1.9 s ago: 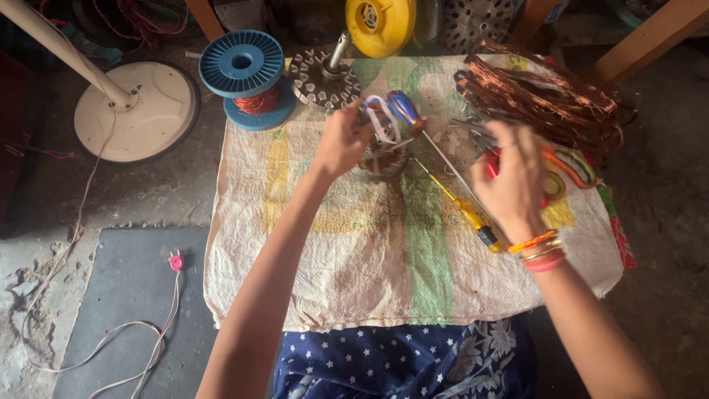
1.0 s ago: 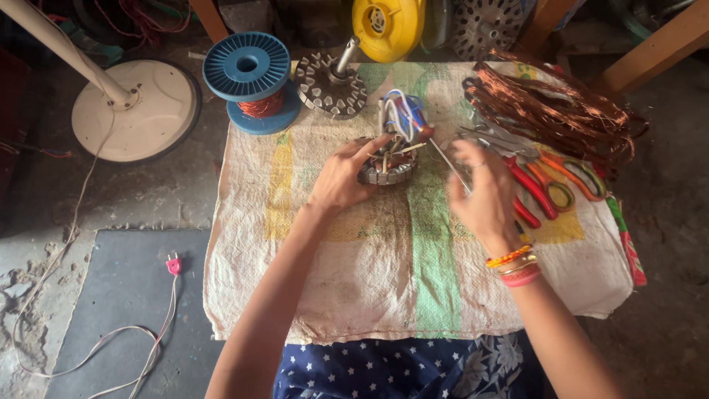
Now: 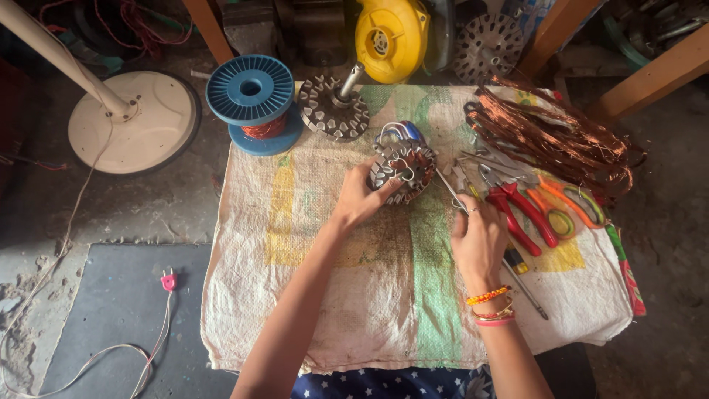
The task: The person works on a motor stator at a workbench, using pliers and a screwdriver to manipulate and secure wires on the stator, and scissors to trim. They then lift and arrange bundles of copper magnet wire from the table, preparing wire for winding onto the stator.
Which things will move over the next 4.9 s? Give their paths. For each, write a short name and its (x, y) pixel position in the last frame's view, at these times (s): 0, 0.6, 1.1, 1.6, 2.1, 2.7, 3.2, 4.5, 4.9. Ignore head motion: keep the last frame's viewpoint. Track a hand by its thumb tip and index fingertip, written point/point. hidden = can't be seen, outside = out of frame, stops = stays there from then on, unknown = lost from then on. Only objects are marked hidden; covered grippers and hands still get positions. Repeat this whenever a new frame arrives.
motor stator with white and blue lead wires: (402, 171) (403, 171) (406, 173) (417, 169) (414, 168) (412, 172) (412, 170) (415, 168) (420, 168)
red-handled pliers: (513, 207) (513, 207) (511, 201) (524, 203) (432, 225) (474, 146) (434, 214) (442, 209) (452, 196)
left hand: (396, 183)/(393, 165) (415, 186)/(394, 143) (401, 185)/(393, 151) (413, 179)/(410, 149) (409, 179)/(405, 143) (405, 179)/(405, 152) (407, 181)/(404, 145) (410, 179)/(413, 151) (411, 179)/(409, 144)
right hand: (461, 213)/(462, 196) (486, 218)/(491, 199) (507, 213)/(536, 190) (522, 212)/(550, 202) (460, 243)/(430, 230) (480, 159)/(486, 134) (460, 230)/(424, 226) (475, 213)/(448, 226) (471, 206)/(480, 208)

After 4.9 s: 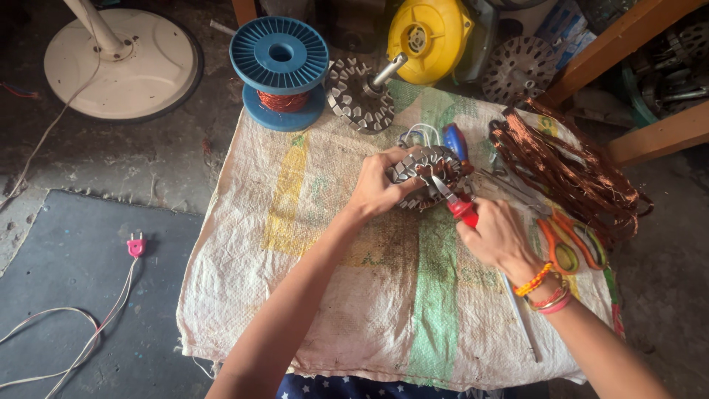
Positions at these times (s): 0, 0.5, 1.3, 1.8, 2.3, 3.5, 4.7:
red-handled pliers: (463, 211) (482, 198) (457, 229) (483, 229) (489, 211) (489, 209) (510, 161)
right hand: (466, 223)/(474, 227) (480, 201)/(482, 186) (450, 246)/(443, 244) (482, 249)/(457, 232) (491, 226)/(480, 239) (494, 226)/(498, 233) (513, 170)/(521, 186)

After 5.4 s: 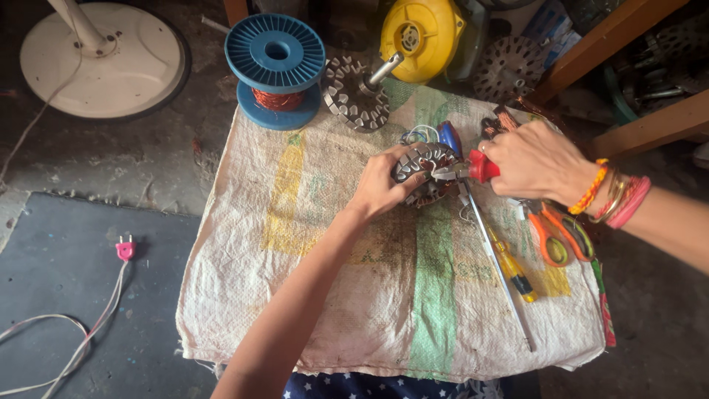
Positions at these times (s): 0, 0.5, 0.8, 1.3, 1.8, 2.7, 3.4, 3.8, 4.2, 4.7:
motor stator with white and blue lead wires: (425, 173) (417, 172) (409, 170) stops
red-handled pliers: (485, 166) (486, 203) (478, 217) (430, 227) (433, 223) (468, 219) (503, 250) stops
left hand: (422, 179)/(420, 142) (407, 177)/(408, 144) (400, 179)/(403, 139) (397, 176)/(403, 139) (399, 177)/(401, 142) (399, 176)/(401, 139) (400, 174)/(399, 137) (401, 177)/(412, 150) (398, 174)/(410, 157) (389, 161)/(391, 152)
right hand: (502, 174)/(501, 161) (480, 209)/(485, 194) (455, 226)/(435, 222) (419, 233)/(380, 225) (423, 227)/(385, 220) (450, 224)/(463, 225) (429, 168)/(434, 163) (431, 174)/(448, 159) (412, 175)/(433, 168) (408, 172)/(434, 149)

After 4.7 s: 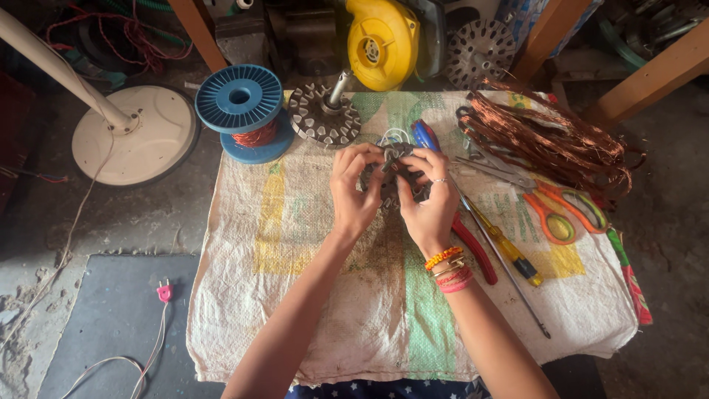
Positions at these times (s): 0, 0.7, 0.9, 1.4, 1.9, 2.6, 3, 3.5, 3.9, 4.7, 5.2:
motor stator with white and blue lead wires: (397, 175) (393, 175) (395, 174) (395, 174) (397, 175) (397, 175) (397, 175) (399, 174) (403, 185) (410, 186) (404, 172)
red-handled pliers: (464, 235) (464, 235) (464, 235) (464, 235) (464, 235) (464, 235) (464, 235) (464, 235) (445, 231) (441, 239) (419, 239)
left hand: (380, 170)/(380, 161) (384, 165)/(378, 161) (384, 172)/(390, 155) (389, 179)/(395, 170) (360, 158)/(362, 153) (168, 166)/(173, 167) (325, 142)/(302, 114) (400, 181)/(384, 157) (399, 196)/(397, 169) (408, 199)/(411, 168) (403, 186)/(404, 160)
right hand: (399, 176)/(417, 150) (403, 187)/(417, 165) (414, 187)/(429, 166) (408, 190)/(419, 170) (410, 174)/(427, 152) (438, 172)/(454, 151) (439, 170)/(455, 150) (465, 180)/(475, 161) (439, 261)/(474, 222) (465, 265)/(441, 228) (446, 258)/(422, 239)

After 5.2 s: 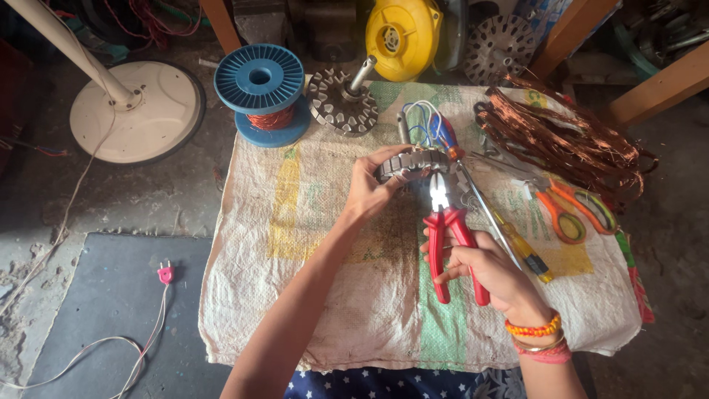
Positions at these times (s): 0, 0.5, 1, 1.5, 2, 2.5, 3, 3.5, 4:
red-handled pliers: (448, 229) (455, 228) (460, 225) (469, 221) (467, 221) (457, 214) (455, 211) (454, 213) (463, 209)
left hand: (412, 179)/(414, 153) (408, 186)/(418, 155) (413, 184)/(419, 155) (423, 187)/(416, 151) (421, 187)/(415, 151) (421, 184)/(414, 138) (410, 168)/(405, 136) (418, 176)/(413, 137) (419, 178)/(414, 141)
right hand: (452, 252)/(427, 233) (456, 246)/(437, 228) (466, 243)/(444, 225) (474, 234)/(471, 232) (475, 239)/(461, 233) (463, 236)/(468, 242) (457, 231)/(452, 237) (462, 228)/(445, 221) (470, 223)/(470, 221)

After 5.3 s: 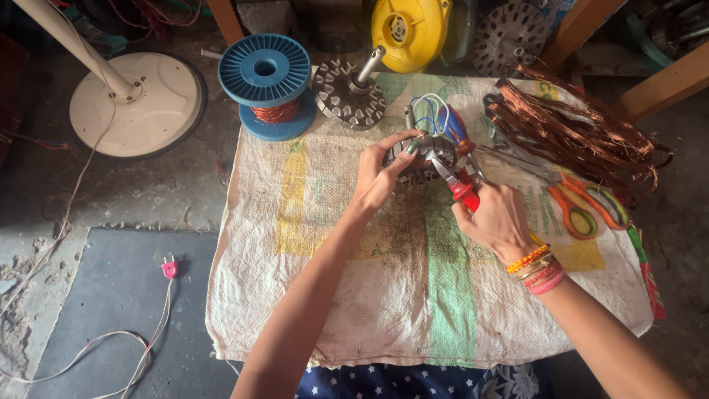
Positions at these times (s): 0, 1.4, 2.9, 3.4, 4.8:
motor stator with white and blue lead wires: (421, 157) (424, 154) (436, 154) stops
red-handled pliers: (464, 194) (517, 234) (472, 207) (478, 204) (490, 192)
left hand: (415, 153)/(419, 133) (412, 173)/(412, 137) (409, 175)/(429, 137) (435, 180)/(433, 136) (418, 177)/(431, 138)
right hand: (459, 200)/(471, 205) (517, 232)/(496, 226) (470, 212)/(468, 213) (476, 218)/(483, 225) (493, 202)/(517, 212)

